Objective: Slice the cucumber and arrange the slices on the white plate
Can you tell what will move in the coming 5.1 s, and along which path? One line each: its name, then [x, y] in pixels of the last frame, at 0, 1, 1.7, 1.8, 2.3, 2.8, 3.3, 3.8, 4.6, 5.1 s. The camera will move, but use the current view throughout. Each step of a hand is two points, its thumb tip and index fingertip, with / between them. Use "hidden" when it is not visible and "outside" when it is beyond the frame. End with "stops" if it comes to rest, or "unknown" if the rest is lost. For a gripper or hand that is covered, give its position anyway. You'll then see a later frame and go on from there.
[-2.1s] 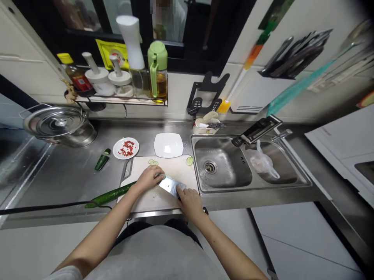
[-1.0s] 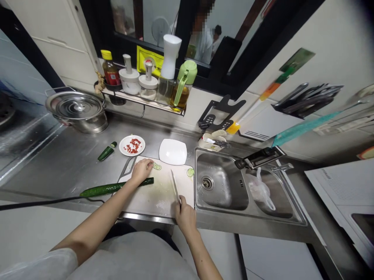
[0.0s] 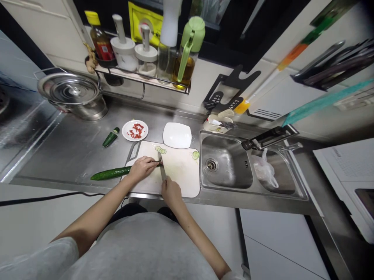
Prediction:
kitchen knife with black handle: [163, 173] [161, 176] [160, 173] [160, 173] [173, 174] [188, 177] [186, 180] [188, 180] [184, 177] [178, 174]
long cucumber: [126, 170] [127, 170] [127, 170] [127, 170] [127, 173] [134, 168] [134, 168] [134, 168] [137, 155] [135, 169]
thin cucumber slice: hidden hidden hidden hidden hidden [161, 161] [164, 159] [165, 152] stops
left hand: [155, 165]/[159, 163] [156, 165]/[158, 164] [156, 165]/[158, 164] [156, 165]/[158, 164] [151, 157]/[153, 155] [162, 162]/[162, 159] [164, 159]/[165, 159] [165, 150]/[164, 152] [146, 158]/[149, 150] [146, 167]/[149, 158]
right hand: [165, 182]/[165, 182] [164, 184]/[162, 183] [162, 181]/[161, 180] [162, 180]/[161, 179] [177, 179]/[175, 173] [191, 182]/[191, 177] [190, 184]/[189, 179] [191, 184]/[190, 180] [188, 182]/[186, 177] [180, 181]/[179, 180]

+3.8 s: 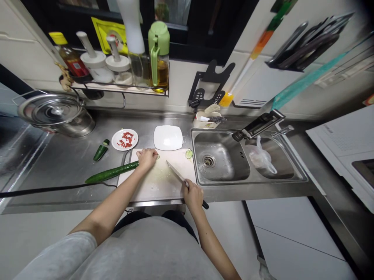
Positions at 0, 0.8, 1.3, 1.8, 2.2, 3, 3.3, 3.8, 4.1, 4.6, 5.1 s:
kitchen knife with black handle: [183, 180] [179, 178] [173, 176] [159, 177] [157, 176] stops
long cucumber: [118, 171] [117, 165] [116, 179] [118, 177] [122, 175] [123, 175] [122, 175] [122, 176] [121, 176] stops
left hand: [157, 154]/[157, 156] [138, 165]/[140, 157] [140, 175]/[142, 165] [141, 171]/[147, 165] stops
right hand: [186, 184]/[186, 180] [183, 182]/[182, 177] [175, 183]/[175, 181] [162, 185]/[162, 186] [160, 187]/[159, 188] [155, 191]/[153, 186] stops

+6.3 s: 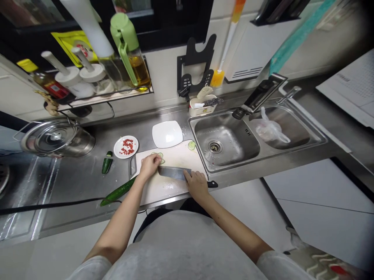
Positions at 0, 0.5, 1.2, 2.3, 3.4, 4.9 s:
kitchen knife with black handle: [183, 174] [184, 176] [175, 170] [159, 176] stops
left hand: [160, 160]/[161, 161] [162, 154]/[162, 154] [150, 165]/[152, 164] [151, 171]/[154, 169] stops
right hand: [188, 178]/[185, 171] [190, 181]/[187, 173] [179, 176]/[179, 175] [164, 189]/[162, 186] [164, 187]/[162, 184] [163, 185]/[162, 182]

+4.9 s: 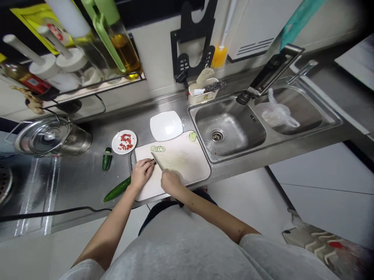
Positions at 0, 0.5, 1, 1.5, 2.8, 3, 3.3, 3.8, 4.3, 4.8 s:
kitchen knife with black handle: [161, 167] [177, 167] [184, 167] [188, 170] [163, 168] [163, 169] stops
thin cucumber slice: hidden hidden [166, 163] [164, 150] stops
left hand: [152, 165]/[155, 162] [150, 161]/[151, 155] [167, 162]/[167, 160] [164, 150]/[165, 151] [153, 167]/[155, 161] stops
right hand: [165, 179]/[163, 175] [184, 171]/[181, 164] [188, 171]/[185, 162] [195, 174]/[192, 166] [169, 176]/[170, 174] [167, 178]/[168, 175] [167, 180]/[166, 178] stops

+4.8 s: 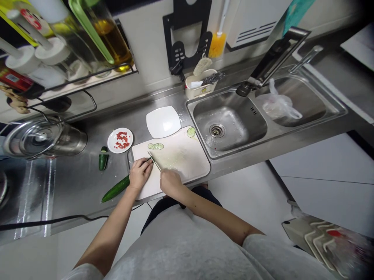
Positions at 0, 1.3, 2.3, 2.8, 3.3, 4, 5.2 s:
kitchen knife with black handle: [158, 166] [173, 162] [188, 163] [189, 162] [192, 156] [193, 156] [190, 157]
long cucumber: [127, 181] [126, 182] [124, 183] [124, 183] [125, 181] [110, 187] [102, 189]
left hand: [151, 164]/[152, 161] [147, 161]/[149, 157] [159, 149]/[161, 149] [158, 143]/[161, 144] [133, 180]/[129, 169] [115, 186]/[113, 179] [138, 166]/[138, 160]
right hand: [163, 179]/[162, 175] [182, 168]/[178, 164] [196, 166]/[190, 157] [197, 166]/[192, 157] [197, 160]/[197, 153] [197, 160]/[198, 153] [193, 159]/[195, 154]

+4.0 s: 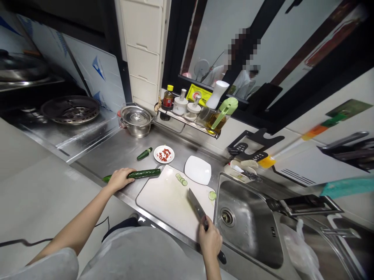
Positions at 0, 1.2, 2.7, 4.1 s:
kitchen knife with black handle: [202, 215] [200, 213] [185, 212] [179, 212]
long cucumber: [133, 175] [124, 170] stops
left hand: [134, 177]/[137, 172] [162, 180]/[164, 177] [168, 189]/[170, 187] [168, 191]/[172, 189]
right hand: [204, 221]/[206, 216] [202, 218]/[203, 215] [191, 220]/[190, 222] [187, 223]/[184, 220]

